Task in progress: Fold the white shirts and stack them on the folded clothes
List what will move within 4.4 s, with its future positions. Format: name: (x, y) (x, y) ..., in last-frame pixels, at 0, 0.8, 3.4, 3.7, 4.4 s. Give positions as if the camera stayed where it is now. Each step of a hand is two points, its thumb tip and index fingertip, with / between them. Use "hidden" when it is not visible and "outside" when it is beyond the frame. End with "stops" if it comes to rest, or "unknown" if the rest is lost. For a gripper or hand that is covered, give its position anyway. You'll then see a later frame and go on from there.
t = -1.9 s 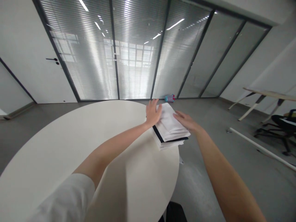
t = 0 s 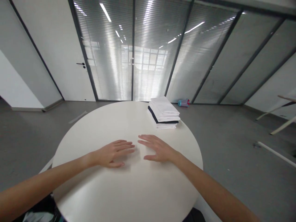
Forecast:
stack of folded clothes: (164, 116) (164, 116) (113, 120) (99, 121) (100, 121)
white shirt: (164, 107) (164, 107) (110, 109) (97, 110) (97, 110)
navy garment: (162, 122) (162, 122) (112, 130) (98, 130) (100, 126)
left hand: (124, 163)/(135, 149) (118, 177)/(129, 158) (109, 114)/(106, 111) (64, 112)/(68, 111) (80, 120)/(85, 120)
right hand: (144, 157)/(137, 142) (140, 177)/(133, 154) (122, 111)/(122, 113) (116, 106)/(117, 108) (116, 114)/(114, 119)

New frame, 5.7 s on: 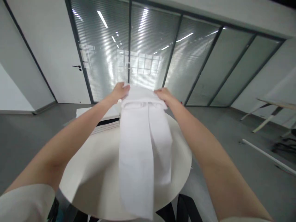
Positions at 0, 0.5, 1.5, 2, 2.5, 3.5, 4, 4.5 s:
white shirt: (143, 139) (143, 160) (142, 162) (143, 164) (146, 158) (145, 149) (141, 153) (139, 155)
left hand: (128, 86)/(128, 89) (148, 141)/(146, 136) (106, 143)/(107, 144) (138, 143)/(142, 137) (137, 151)/(141, 152) (110, 135)/(117, 133) (108, 140)/(113, 139) (135, 137)/(132, 127)
right hand: (153, 91)/(154, 94) (148, 139)/(150, 140) (178, 136)/(176, 137) (151, 137)/(152, 140) (161, 98)/(162, 101) (159, 127)/(159, 130) (190, 124)/(191, 120) (143, 136)/(145, 136)

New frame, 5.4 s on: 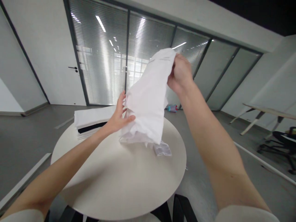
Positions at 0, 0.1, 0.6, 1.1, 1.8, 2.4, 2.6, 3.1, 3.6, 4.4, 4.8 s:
white shirt: (147, 105) (144, 105) (134, 122) (143, 146) (132, 139) (138, 121) (139, 117) (142, 116) stops
white shirt: (93, 117) (93, 117) (93, 117) (93, 117) (93, 117) (93, 117) (97, 114) (91, 100) (134, 131) (130, 133) (131, 134)
left hand: (136, 116)/(128, 93) (141, 119)/(132, 95) (138, 99)/(136, 97) (137, 147)/(143, 117) (133, 138)/(133, 130) (98, 122)/(100, 113) (96, 122)/(99, 114) (89, 107)/(87, 107) (126, 124)/(124, 127) (129, 143)/(129, 140) (65, 110)/(63, 104)
right hand: (162, 53)/(163, 55) (159, 54)/(160, 57) (132, 121)/(131, 116) unknown

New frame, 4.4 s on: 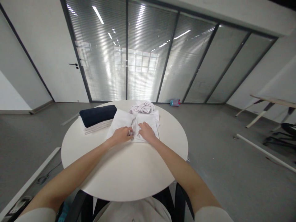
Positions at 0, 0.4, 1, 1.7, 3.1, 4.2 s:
white shirt: (133, 126) (134, 127) (134, 128) (133, 139) (131, 141) (135, 132)
left hand: (132, 136)/(132, 133) (70, 105)/(68, 100) (127, 132)/(126, 129) (124, 137)/(125, 135) (127, 134)/(128, 129) (101, 104)/(102, 110)

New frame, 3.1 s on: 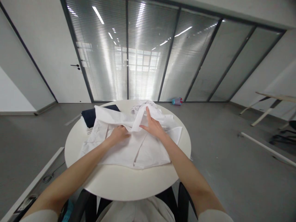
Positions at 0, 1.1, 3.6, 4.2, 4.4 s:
white shirt: (133, 141) (135, 133) (142, 129) (158, 105) (156, 111)
navy garment: (90, 116) (90, 116) (90, 116) (90, 116) (102, 113)
left hand: (128, 134)/(130, 129) (102, 105)/(103, 111) (139, 134)/(131, 112) (117, 114)/(113, 106) (108, 120)/(105, 111)
right hand: (140, 126)/(147, 107) (149, 121)/(155, 124) unknown

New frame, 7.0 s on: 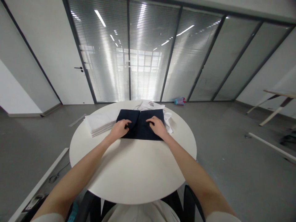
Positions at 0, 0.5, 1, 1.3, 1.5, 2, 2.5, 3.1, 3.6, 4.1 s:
navy garment: (140, 125) (139, 126) (137, 124) (134, 129) (136, 129) (136, 129) (145, 123) (147, 132) (145, 151) (127, 140)
left hand: (125, 126)/(129, 121) (115, 115)/(115, 111) (130, 125)/(129, 125) (128, 130)/(125, 132) (126, 131)/(124, 128) (122, 127)/(124, 128) (116, 117)/(115, 115) (140, 132)/(138, 123) (142, 136)/(137, 115) (125, 113)/(128, 112)
right hand: (150, 120)/(151, 116) (167, 115)/(162, 112) (141, 132)/(140, 135) (145, 132)/(143, 125) (149, 126)/(149, 128) (149, 120)/(149, 120) (170, 108)/(179, 98) (154, 113)/(155, 121) (143, 125)/(137, 118) (131, 132)/(137, 114)

